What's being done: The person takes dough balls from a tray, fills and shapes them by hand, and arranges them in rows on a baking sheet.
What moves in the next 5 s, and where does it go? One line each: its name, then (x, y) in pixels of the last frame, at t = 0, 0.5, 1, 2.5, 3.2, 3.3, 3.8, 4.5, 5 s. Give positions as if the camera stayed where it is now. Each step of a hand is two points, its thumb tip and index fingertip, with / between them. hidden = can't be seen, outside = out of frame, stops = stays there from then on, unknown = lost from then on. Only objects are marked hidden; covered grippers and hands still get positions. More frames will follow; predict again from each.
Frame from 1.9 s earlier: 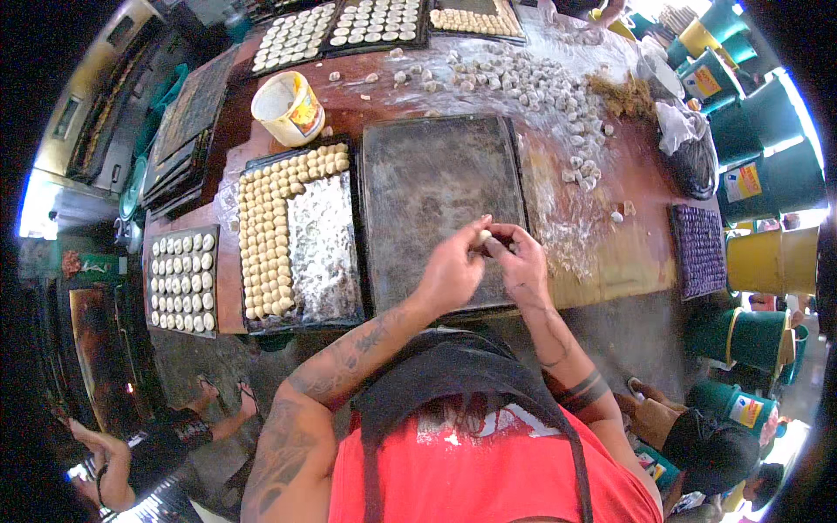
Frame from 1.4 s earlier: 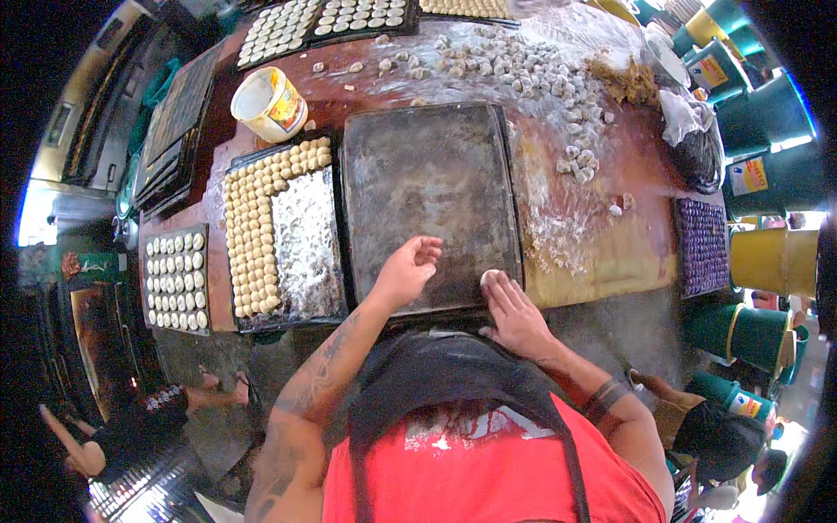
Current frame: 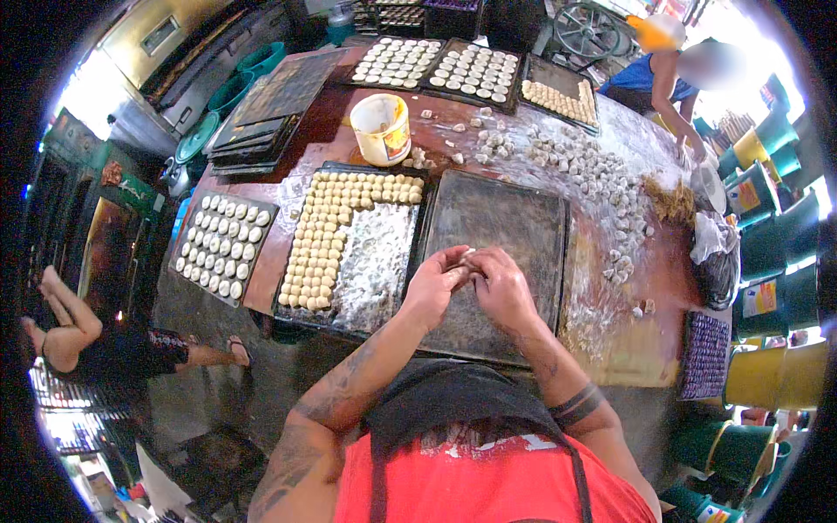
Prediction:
dough ball: (467, 256) (498, 248) (516, 277) (535, 322) stops
dough ball: hidden hidden hidden hidden (474, 265) (487, 259) (480, 252) (542, 302) (539, 300)
left hand: (467, 262)/(466, 251) (485, 255)/(486, 246) (523, 275)/(527, 267) (341, 225)/(335, 221) (470, 265)/(471, 252) (480, 261)/(484, 249) (486, 249)/(487, 239) (522, 323)/(514, 284) (469, 299)/(466, 290)
right hand: (479, 273)/(473, 257) (506, 247)/(507, 238) (500, 291)/(510, 268) (609, 327)/(606, 332) (476, 275)/(478, 260) (486, 267)/(487, 255) (494, 272)/(497, 243) (544, 300)/(547, 294) (586, 294)/(589, 274)

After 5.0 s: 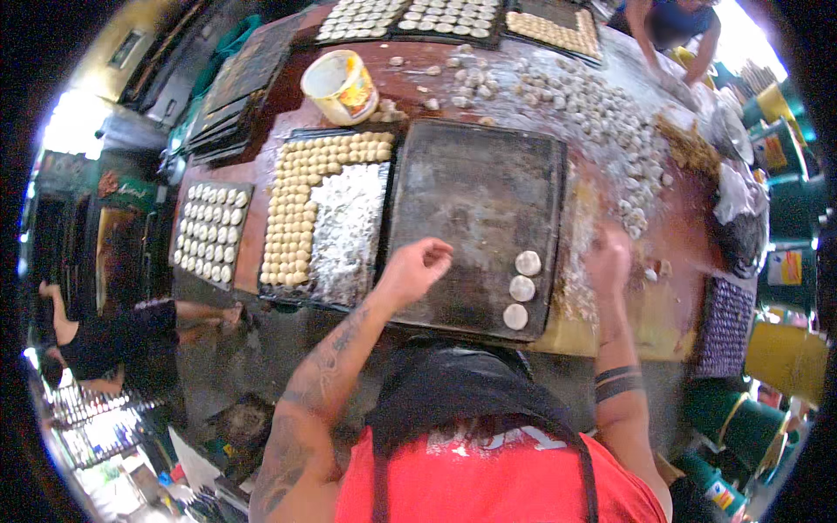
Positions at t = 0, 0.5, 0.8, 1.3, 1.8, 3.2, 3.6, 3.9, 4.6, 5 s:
dough ball: hidden hidden (441, 228) (466, 218) (480, 253) (531, 238) stops
dough ball: hidden hidden hidden hidden hidden hidden (403, 219) (425, 231) (454, 219) (495, 253)
left hand: (448, 262)/(446, 252) (346, 198)/(347, 195) (443, 233)/(445, 220) (451, 218)/(455, 212) (484, 247)/(491, 236) (304, 219)/(300, 216) (401, 217)/(403, 209) (427, 239)/(435, 222) (460, 218)/(463, 206) (491, 263)/(504, 247)
right hand: (590, 252)/(594, 228) (571, 271)/(567, 266) (456, 236)/(451, 217) (460, 221)/(461, 205) (467, 256)/(466, 224) (631, 235)/(629, 222) (507, 251)/(508, 242) (436, 246)/(427, 227) (471, 230)/(468, 209) (477, 254)/(487, 236)

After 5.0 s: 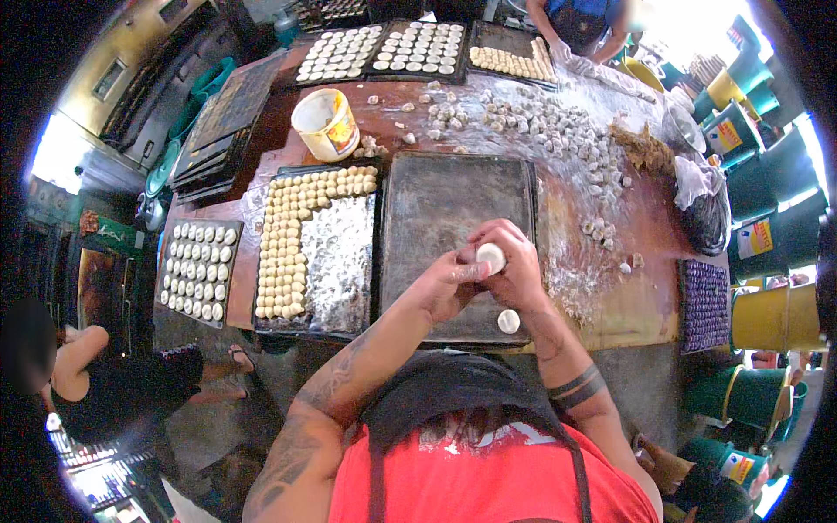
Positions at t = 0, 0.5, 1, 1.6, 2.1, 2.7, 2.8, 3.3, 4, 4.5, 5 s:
dough ball: (489, 258) (518, 224) (512, 230) (512, 230) (512, 230) (512, 230) (512, 230) (512, 230) (512, 230) (512, 230) hidden
dough ball: hidden hidden hidden (418, 252) (450, 249) (474, 235) (508, 247) (519, 207) (510, 218) stops
dough ball: hidden hidden hidden hidden hidden hidden hidden hidden hidden (443, 245) (472, 229)
left hand: (485, 267)/(494, 255) (491, 278)/(474, 241) (389, 268)/(385, 261) (419, 252)/(417, 242) (453, 247)/(456, 236) (477, 235)/(473, 225) (500, 243)/(506, 240) (498, 257)/(484, 219) (302, 271)/(296, 268) (443, 248)/(443, 240) (461, 233)/(458, 224)
right hand: (471, 263)/(480, 245) (520, 229)/(520, 213) (595, 232)/(597, 221) (455, 258)/(454, 244) (463, 248)/(461, 241) (477, 249)/(478, 217) (484, 262)/(489, 240) (518, 212)/(518, 202) (597, 244)/(598, 229) (450, 254)/(443, 239) (471, 233)/(469, 222)

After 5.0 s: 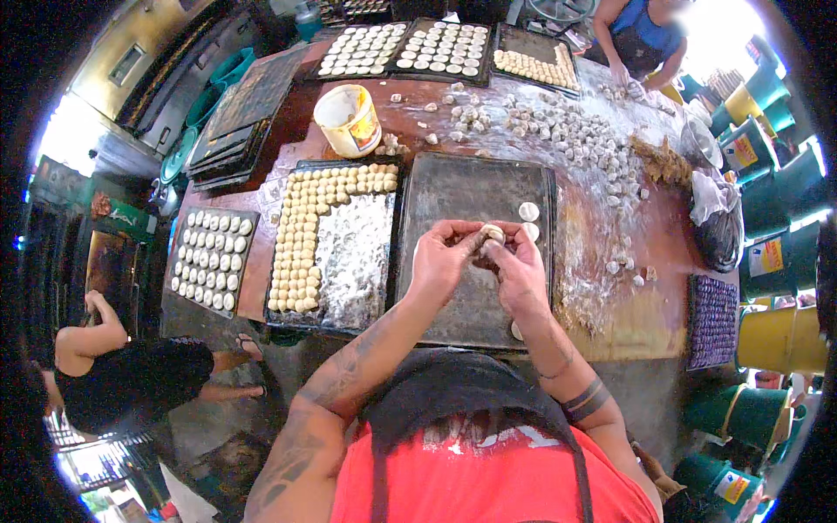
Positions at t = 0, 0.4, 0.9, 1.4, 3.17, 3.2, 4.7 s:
dough ball: (492, 234) (494, 237) (512, 245) hidden (525, 193) stops
dough ball: hidden hidden hidden hidden (466, 232) (468, 236) (493, 326)
left hand: (480, 237)/(478, 227) (498, 239)/(491, 226) (508, 255)/(500, 233) (459, 287)/(457, 277) (475, 238)/(470, 224) (475, 240)/(469, 226) (315, 288)/(307, 284)
right hand: (491, 238)/(488, 226) (498, 257)/(497, 229) (511, 254)/(514, 243) (512, 211)/(517, 193) (483, 254)/(487, 225) (478, 258)/(485, 227) (616, 284)/(618, 275)

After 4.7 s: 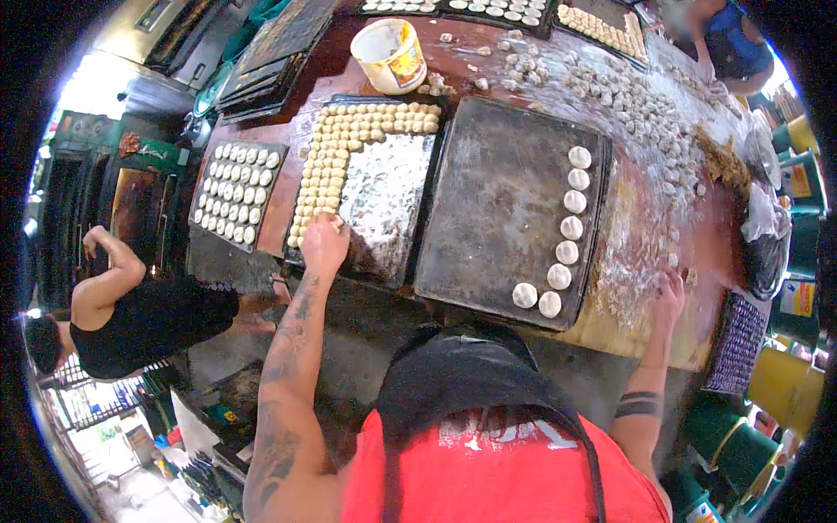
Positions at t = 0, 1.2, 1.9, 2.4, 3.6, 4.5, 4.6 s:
dough ball: hidden (517, 213) (528, 237) (529, 269) stops
dough ball: hidden hidden hidden hidden (497, 213) (511, 211) (523, 232)
left hand: (342, 226)/(334, 221) (501, 224)/(502, 209) (524, 240)/(529, 229) (497, 252)/(491, 222) (494, 220)/(495, 206) (519, 217)/(517, 201) (531, 231)/(540, 219)
right hand: (657, 277)/(660, 268) (522, 221)/(527, 203) (505, 259)/(525, 243) (533, 280)/(546, 249) (501, 224)/(501, 210) (509, 232)/(512, 204) (504, 244)/(512, 214)

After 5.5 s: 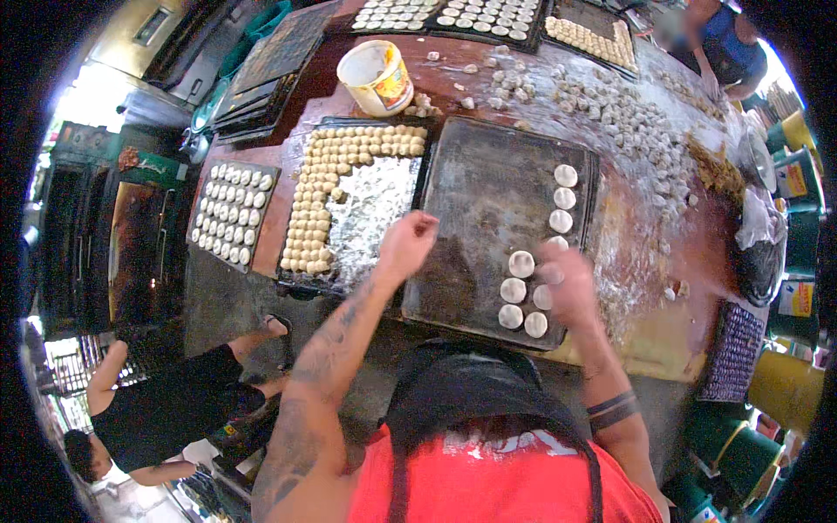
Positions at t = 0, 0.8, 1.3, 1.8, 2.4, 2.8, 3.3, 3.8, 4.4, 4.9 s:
dough ball: hidden (442, 262) (491, 247) (518, 230) (515, 258) (513, 257) (529, 238) stops
left hand: (434, 229)/(431, 222) (445, 265)/(444, 251) (489, 250)/(491, 237) (506, 237)/(511, 223) (516, 252)/(524, 243) (500, 268)/(498, 242) (446, 249)/(447, 240) (374, 201)/(376, 196) (419, 227)/(422, 215) (415, 236)/(421, 226)
right hand: (543, 274)/(542, 251) (668, 305)/(678, 299) (498, 255)/(501, 244) (518, 229)/(519, 214) (498, 261)/(507, 240) (513, 266)/(521, 251) (547, 239)/(558, 214) (659, 294)/(665, 287) (595, 232)/(605, 221) (416, 258)/(411, 234)

